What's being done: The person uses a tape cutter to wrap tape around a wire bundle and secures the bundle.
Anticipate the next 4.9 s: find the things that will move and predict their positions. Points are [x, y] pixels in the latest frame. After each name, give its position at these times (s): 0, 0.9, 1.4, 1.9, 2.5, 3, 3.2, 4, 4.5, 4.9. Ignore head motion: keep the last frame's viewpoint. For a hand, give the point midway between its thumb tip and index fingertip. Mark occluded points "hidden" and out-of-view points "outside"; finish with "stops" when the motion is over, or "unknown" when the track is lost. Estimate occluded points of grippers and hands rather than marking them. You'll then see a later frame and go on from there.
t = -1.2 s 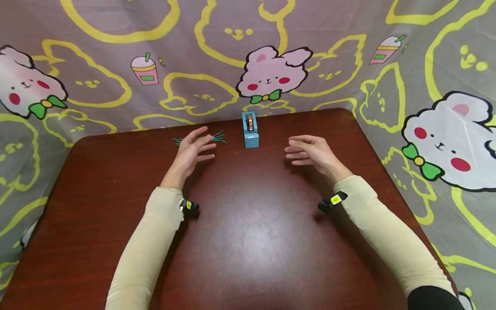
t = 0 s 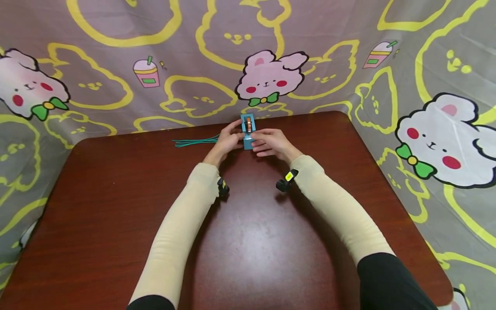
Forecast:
right hand: [251, 134] [251, 133] [250, 133] [249, 131] [250, 134] [251, 135] [252, 136] [253, 141] [254, 143] [254, 145]

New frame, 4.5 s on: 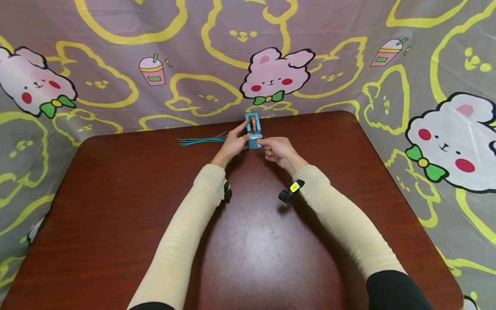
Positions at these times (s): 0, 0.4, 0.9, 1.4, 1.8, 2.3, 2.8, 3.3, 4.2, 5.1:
strip of translucent tape: [257, 139] [257, 141] [256, 142] [257, 144] [257, 145] [257, 145] [257, 147] [257, 149] [258, 152] [258, 155]
right hand: [259, 143] [259, 145] [258, 148] [257, 149] [258, 150] [256, 153] [257, 155] [257, 158] [260, 164] [261, 171]

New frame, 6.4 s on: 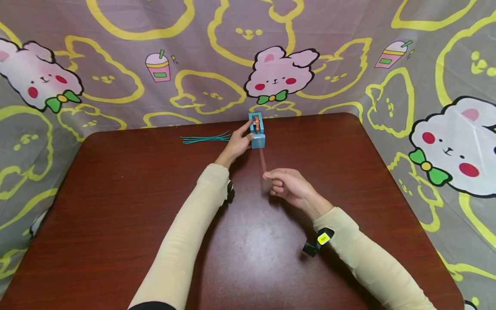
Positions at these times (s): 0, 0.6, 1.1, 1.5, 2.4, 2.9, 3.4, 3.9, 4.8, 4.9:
left hand: [252, 125] [252, 125] [244, 125] [213, 131] [203, 137] [204, 139] [203, 143] stops

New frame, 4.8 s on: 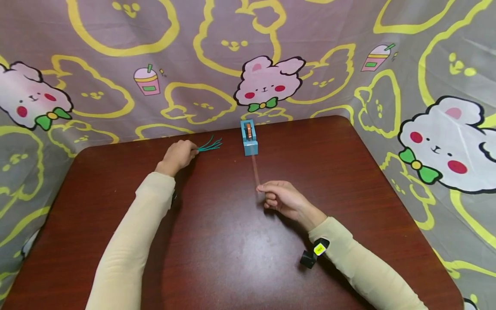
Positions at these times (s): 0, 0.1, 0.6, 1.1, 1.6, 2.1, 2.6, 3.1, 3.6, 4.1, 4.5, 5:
bundle of green wires: [199, 150] [200, 151] [202, 152] [208, 161] [226, 171] [247, 176] [260, 180] [263, 182] stops
left hand: [196, 154] [196, 153] [198, 156] [205, 165] [222, 173] [242, 178] [254, 184] [256, 187] stops

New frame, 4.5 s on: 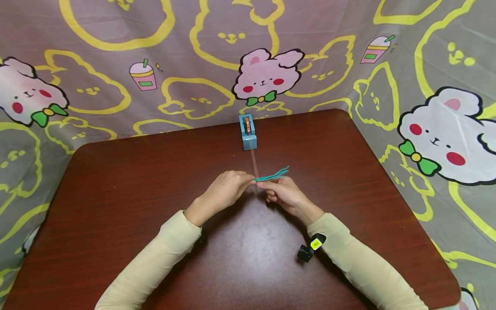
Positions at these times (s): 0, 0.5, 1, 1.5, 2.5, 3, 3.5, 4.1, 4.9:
left hand: [254, 184] [254, 184] [254, 184] [253, 183] [250, 182] [250, 183] [250, 184] [250, 185] [246, 179]
right hand: [256, 185] [257, 186] [256, 183] [264, 174] [259, 186] [260, 188] [262, 190] [262, 187] [265, 181]

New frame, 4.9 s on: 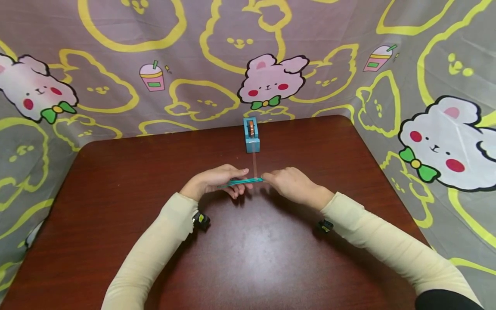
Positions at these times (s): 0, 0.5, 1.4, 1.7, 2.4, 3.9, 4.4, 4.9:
left hand: [249, 180] [249, 185] [249, 181] [249, 179] [250, 179] [248, 170] [252, 173] [251, 178]
right hand: [268, 182] [266, 179] [256, 173] [258, 174] [264, 180] [267, 178] [268, 175] [267, 173]

